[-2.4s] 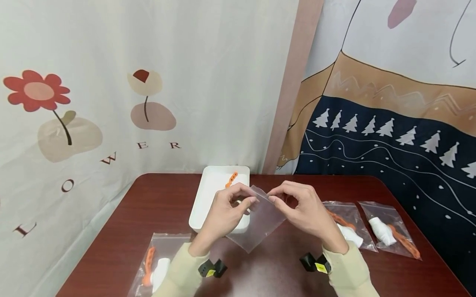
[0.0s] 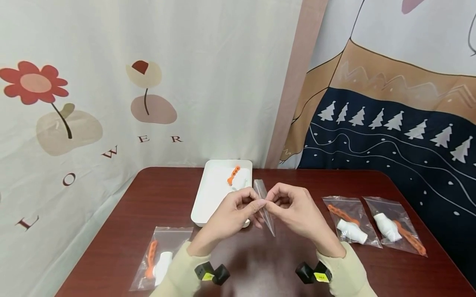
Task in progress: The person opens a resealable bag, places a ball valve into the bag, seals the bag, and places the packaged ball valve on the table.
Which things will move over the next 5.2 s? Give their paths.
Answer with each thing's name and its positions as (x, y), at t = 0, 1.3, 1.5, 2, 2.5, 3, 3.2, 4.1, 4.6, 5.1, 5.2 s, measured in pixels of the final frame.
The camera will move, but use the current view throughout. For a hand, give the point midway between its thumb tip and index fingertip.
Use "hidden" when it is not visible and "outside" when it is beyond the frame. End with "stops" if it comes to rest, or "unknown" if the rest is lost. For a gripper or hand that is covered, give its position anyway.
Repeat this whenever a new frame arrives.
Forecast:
clear resealable plastic bag: (265, 208) (261, 214) (261, 218) (262, 214) (269, 214) (276, 213) (280, 212) stops
left hand: (258, 207) (236, 214) (229, 216) (230, 216) (246, 214) (233, 189) (229, 181) (230, 178) (235, 183) (234, 180) (233, 179)
right hand: (259, 205) (276, 210) (278, 211) (273, 209) (269, 205) (277, 201) stops

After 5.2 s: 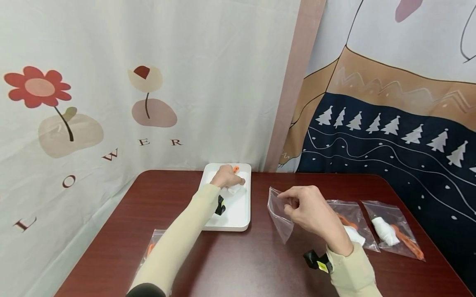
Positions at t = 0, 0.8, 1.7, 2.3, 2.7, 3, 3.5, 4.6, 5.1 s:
white ball valve with orange handle: (236, 184) (238, 166) (243, 172) (265, 181) (272, 189) (273, 193) (274, 198) (274, 205) (272, 209)
left hand: (232, 182) (232, 162) (238, 164) (260, 175) (268, 183) (269, 188) (272, 193) (272, 199) (267, 207)

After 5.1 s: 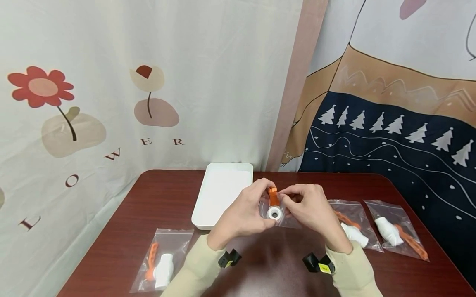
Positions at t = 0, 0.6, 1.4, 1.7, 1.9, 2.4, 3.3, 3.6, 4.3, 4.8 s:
clear resealable plastic bag: (277, 213) (277, 215) (276, 213) (277, 215) (274, 216) (266, 214) (266, 217) (270, 216) (272, 214) (273, 210)
white ball valve with orange handle: (274, 209) (274, 212) (280, 218) (278, 222) (276, 222) (260, 220) (266, 225) (272, 225) (272, 223) (271, 218)
left hand: (270, 207) (268, 211) (268, 206) (264, 199) (263, 199) (254, 196) (246, 198) (240, 202) (249, 202) (251, 191)
right hand: (274, 197) (272, 197) (275, 197) (273, 198) (272, 200) (274, 207) (273, 214) (278, 208) (287, 199) (288, 196)

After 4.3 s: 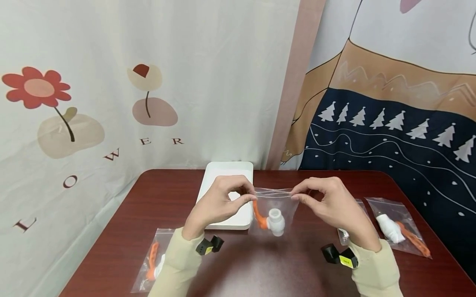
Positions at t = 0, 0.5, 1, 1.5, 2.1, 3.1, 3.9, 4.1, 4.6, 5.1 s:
white ball valve with orange handle: (272, 222) (271, 217) (272, 215) (264, 214) (269, 222) (268, 222) (272, 222) (268, 221) (275, 217) (269, 217)
left hand: (249, 201) (251, 191) (249, 192) (254, 189) (264, 196) (267, 198) (267, 196) (266, 195) (268, 195) (264, 192)
right hand: (287, 198) (288, 194) (288, 194) (288, 191) (268, 200) (271, 202) (269, 199) (270, 199) stops

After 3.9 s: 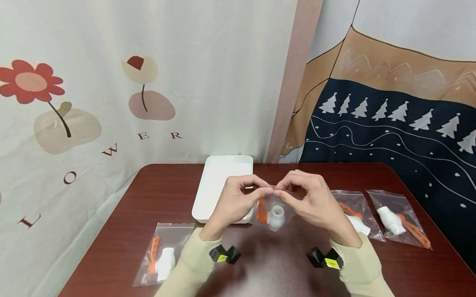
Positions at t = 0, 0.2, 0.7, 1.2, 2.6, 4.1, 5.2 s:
clear resealable plastic bag: (274, 210) (271, 209) (276, 206) (272, 204) (266, 197) (270, 211) (265, 199)
white ball valve with orange handle: (272, 217) (268, 216) (275, 213) (269, 213) (259, 209) (267, 220) (257, 212)
left hand: (267, 191) (266, 190) (268, 191) (264, 187) (252, 179) (268, 188) (250, 176)
right hand: (269, 194) (270, 194) (272, 193) (272, 192) (279, 189) (268, 193) (280, 191)

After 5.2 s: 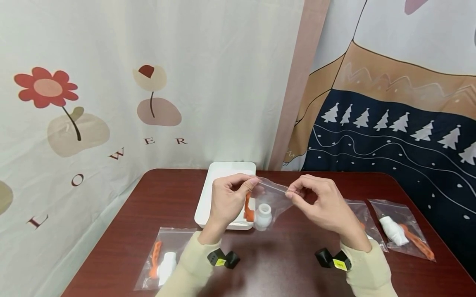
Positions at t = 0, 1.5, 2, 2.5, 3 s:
clear resealable plastic bag: (268, 204) (274, 201) (282, 203) (297, 217) hidden
white ball valve with orange handle: (260, 216) (273, 214) (284, 219) (301, 230) hidden
left hand: (253, 181) (254, 175) (268, 195) (281, 206) unknown
right hand: (282, 196) (276, 182) (288, 181) (298, 193) unknown

